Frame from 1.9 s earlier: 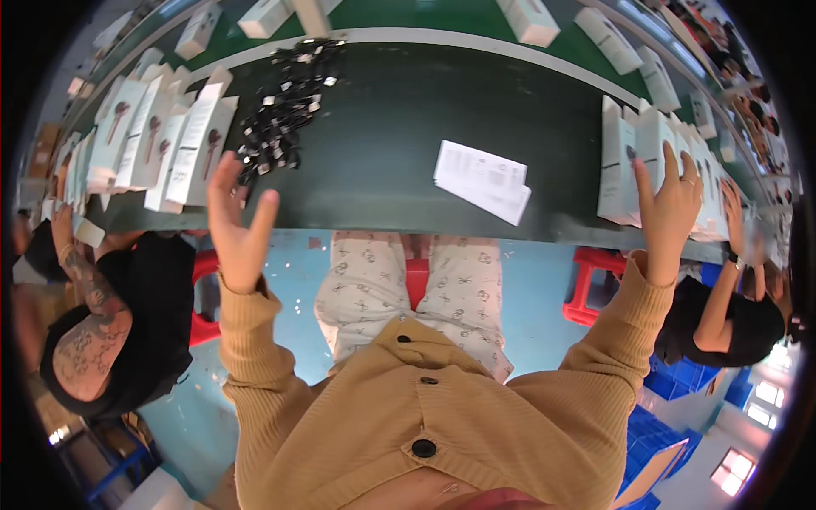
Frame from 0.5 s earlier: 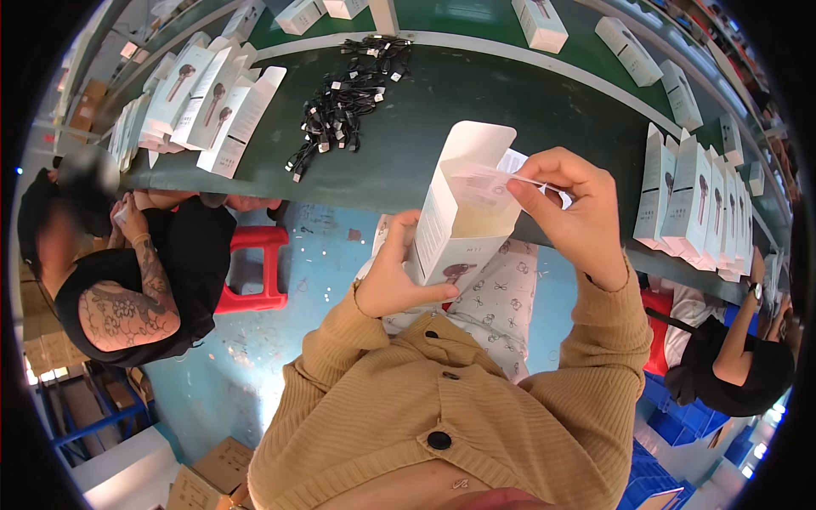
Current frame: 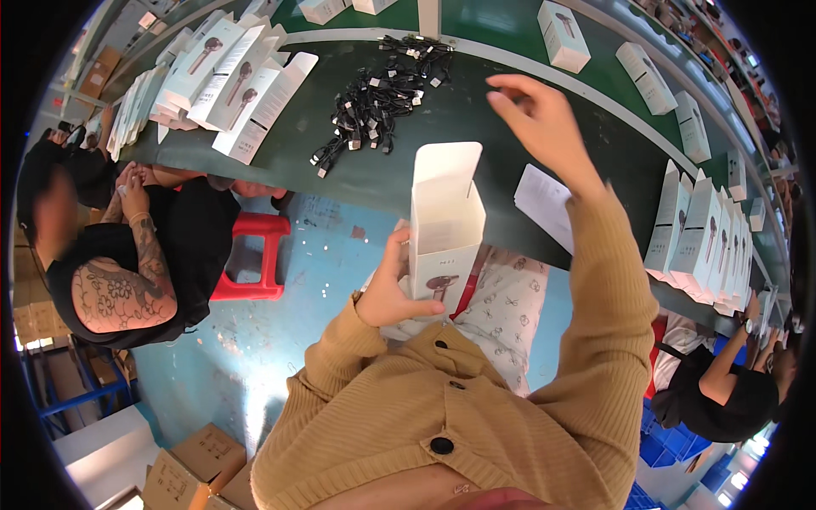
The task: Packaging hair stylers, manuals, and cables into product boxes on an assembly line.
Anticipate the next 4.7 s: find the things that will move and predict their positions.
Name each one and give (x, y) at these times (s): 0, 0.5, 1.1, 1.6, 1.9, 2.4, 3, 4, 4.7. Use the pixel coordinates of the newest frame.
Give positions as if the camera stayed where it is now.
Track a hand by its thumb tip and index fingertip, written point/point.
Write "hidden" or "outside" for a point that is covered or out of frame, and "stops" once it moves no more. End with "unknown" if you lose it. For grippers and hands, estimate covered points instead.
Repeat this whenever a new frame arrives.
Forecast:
white hair styler box: (445, 236) (423, 221) (494, 229) (645, 238) (677, 218) (677, 217) (677, 217) (677, 217) hidden
white hair styler box: hidden hidden (331, 98) (331, 98) (331, 98) (296, 97) (367, 115) (415, 229) (410, 237)
white paper manual: (546, 204) (546, 204) (546, 204) (546, 204) (546, 204) (546, 204) (598, 186) hidden hidden
left hand: (442, 308)/(424, 231) (434, 289)/(409, 222) (491, 322)/(474, 234) (526, 292)/(542, 218) (444, 258)/(437, 196) (301, 124)/(265, 99) (370, 201)/(323, 142) (428, 301)/(405, 227) (423, 294)/(395, 231)
right hand: (489, 101)/(490, 87) (481, 76)/(483, 71) (519, 318)/(545, 244) (633, 239)/(676, 199) (650, 207)/(671, 177) (554, 212)/(567, 183) (612, 190)/(614, 187) (443, 86)/(434, 63) (501, 81)/(497, 64)

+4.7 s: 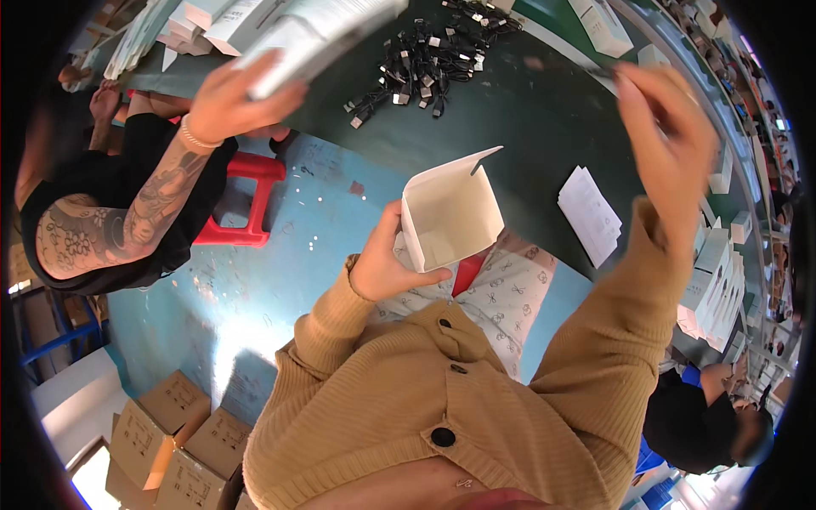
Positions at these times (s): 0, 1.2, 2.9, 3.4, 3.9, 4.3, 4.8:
white hair styler box: (449, 217) (696, 256) (698, 262) stops
white hair styler box: (325, 36) (325, 36) (466, 214) (436, 209) (494, 230) (665, 250) (730, 293)
black USB cable: hidden hidden hidden (489, 50) (476, 262) hidden hidden
left hand: (445, 277)/(423, 204) (394, 149)/(358, 87) (448, 295)/(441, 212) (434, 281)/(415, 211) (473, 295)/(467, 222) (543, 345)/(562, 234) (447, 250)/(435, 190)
right hand: (608, 92)/(608, 73) (692, 216)/(719, 200) (542, 109)/(547, 78) (494, 52)/(497, 43) (540, 311)/(561, 233) (651, 294)/(718, 249) (739, 270)/(756, 269)

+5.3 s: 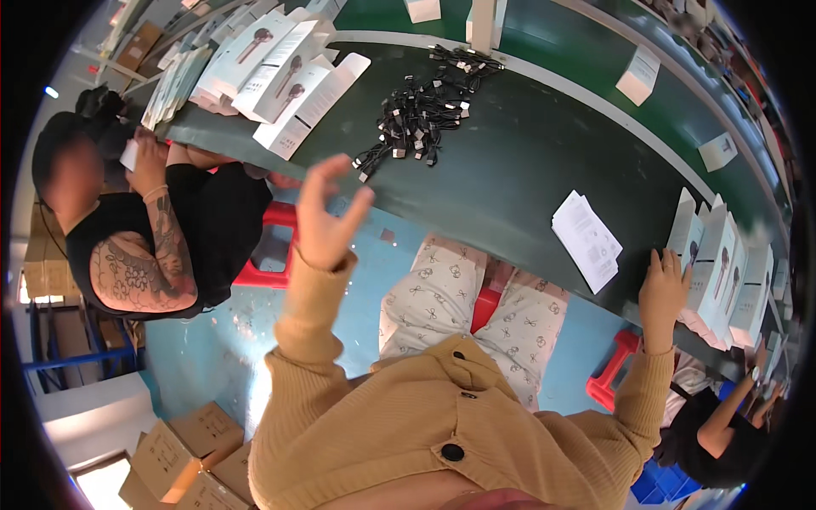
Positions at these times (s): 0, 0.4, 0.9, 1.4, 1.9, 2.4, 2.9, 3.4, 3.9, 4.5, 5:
white hair styler box: (307, 107) (300, 107) (291, 101) (312, 125) (471, 209) (467, 244) (488, 244) (512, 262) (498, 256) (482, 250) (459, 249)
white paper manual: (587, 238) (587, 238) (587, 238) (587, 238) (587, 238) (587, 238) (584, 236) (591, 215) (519, 199) (509, 187) hidden
left hand: (367, 193)/(345, 160) (278, 137)/(246, 120) (281, 133)/(242, 129) (299, 177)/(301, 166) (467, 337)/(431, 267) (467, 309)/(459, 248) (478, 316)/(468, 252) (488, 334)/(480, 261) unknown
right hand: (655, 270)/(658, 251) (671, 283)/(675, 264) (695, 288)/(697, 283) (656, 257)/(661, 242) (488, 283)/(551, 200) (553, 248)/(552, 217) (597, 208)/(598, 200) (645, 223)/(652, 210) (572, 187)/(576, 174) (555, 176)/(561, 164) (457, 113)/(460, 94)

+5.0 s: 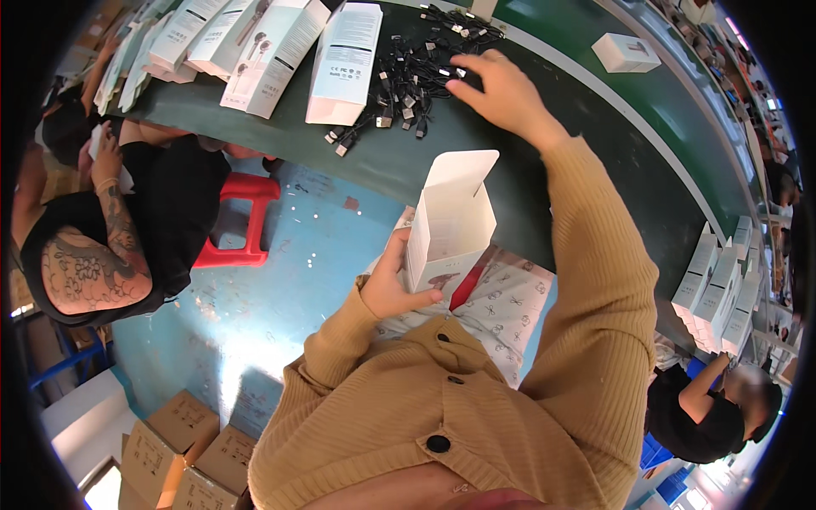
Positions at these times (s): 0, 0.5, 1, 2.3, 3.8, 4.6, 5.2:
white hair styler box: (451, 232) (449, 226) (474, 245) (659, 250) (690, 277) stops
white hair styler box: (344, 65) (344, 65) (344, 65) (344, 65) (447, 176) (544, 239) (489, 235)
white paper manual: hidden hidden hidden (601, 230) (661, 228) (677, 271) (527, 242)
black USB cable: hidden (484, 91) (513, 107) hidden hidden hidden hidden
left hand: (440, 297)/(425, 232) (439, 294)/(421, 228) (457, 311)/(443, 243) (558, 309)/(550, 205) (389, 222)/(441, 157) (513, 304)/(508, 225) (469, 309)/(459, 226)
right hand: (457, 83)/(461, 62) (494, 93)/(500, 87) (508, 117)/(513, 94) (649, 286)/(693, 248) (652, 215)/(658, 205) (665, 254)/(665, 236) (550, 225)/(554, 192)

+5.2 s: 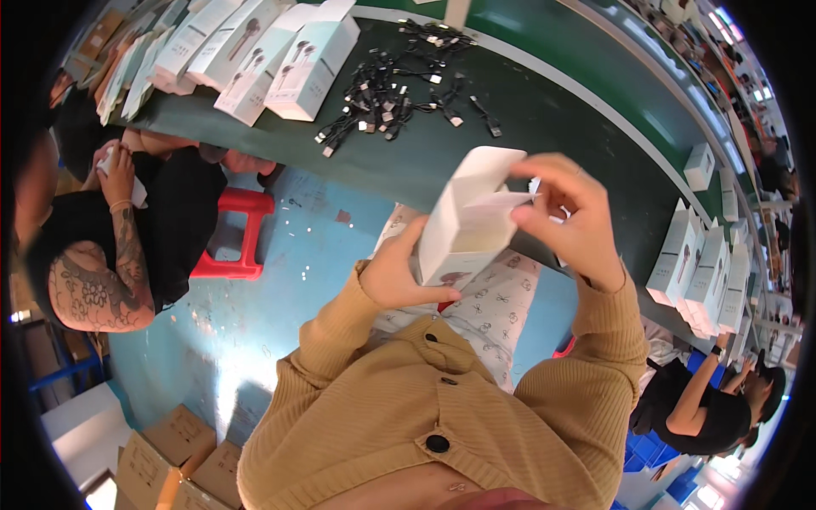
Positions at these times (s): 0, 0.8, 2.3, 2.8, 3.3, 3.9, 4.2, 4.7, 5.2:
white hair styler box: (467, 223) (442, 238) hidden hidden hidden hidden hidden hidden hidden
white hair styler box: (312, 64) (312, 64) (312, 56) (331, 112) (436, 220) (493, 239) (478, 235) (426, 233) (493, 253)
white paper manual: (546, 208) (546, 208) (546, 208) (549, 215) (553, 209) (615, 202) (505, 219) hidden hidden
black USB cable: (486, 116) (493, 199) hidden hidden hidden hidden hidden hidden hidden
black USB cable: hidden hidden (445, 107) (445, 107) (445, 107) (445, 107) (445, 107) (447, 105) (515, 265)
left hand: (453, 297)/(440, 220) (443, 294)/(417, 219) (314, 75)/(273, 58) (276, 157)/(322, 131) (410, 276)/(457, 215) (483, 304)/(476, 228) (468, 312)/(462, 233) (428, 299)/(406, 221) (476, 312)/(468, 231)
right hand: (519, 202)/(519, 171) (523, 211)/(502, 196) (556, 202)/(571, 175) (560, 197)/(571, 188) (571, 195)/(574, 207) (633, 202)/(630, 187) (513, 240)/(509, 202) (470, 110)/(473, 105) (550, 293)/(551, 259)

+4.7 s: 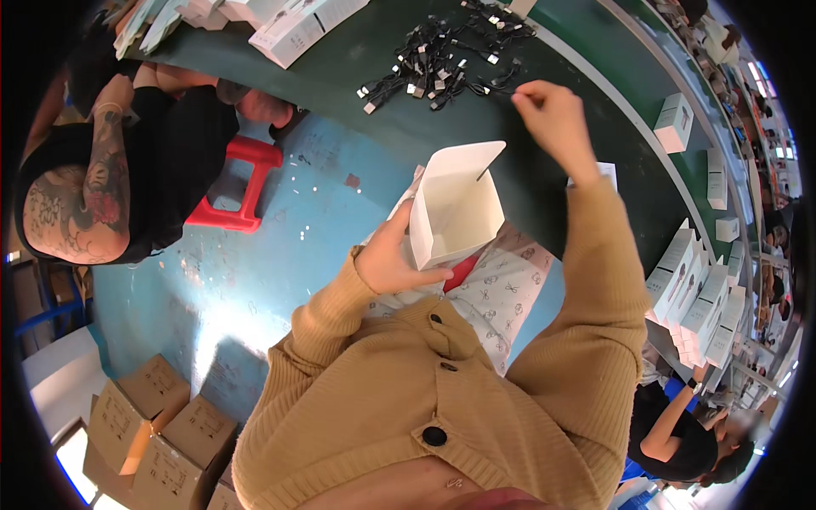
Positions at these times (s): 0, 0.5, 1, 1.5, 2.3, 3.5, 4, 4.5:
white hair styler box: (455, 210) (522, 243) (590, 251) (662, 256) stops
white hair styler box: (306, 28) (306, 28) (306, 28) (306, 28) (320, 0) (499, 237) (450, 212) (499, 231)
white paper manual: (604, 200) (604, 200) (604, 200) (604, 200) (599, 191) (561, 232) hidden hidden
black USB cable: (497, 88) (560, 259) hidden hidden hidden hidden hidden hidden
left hand: (447, 278)/(435, 195) (494, 299)/(499, 217) (568, 271)/(571, 232) (479, 193)/(481, 140) (307, 40)/(283, 5) (454, 297)/(480, 212) (427, 280)/(435, 196) (463, 282)/(484, 205)
right hand: (519, 98)/(522, 94) (583, 293)/(593, 260) (538, 322)/(614, 265) (653, 262)/(680, 256) (592, 198)/(609, 188) (556, 254)/(558, 222) (518, 89)/(516, 80) (560, 291)/(560, 257)

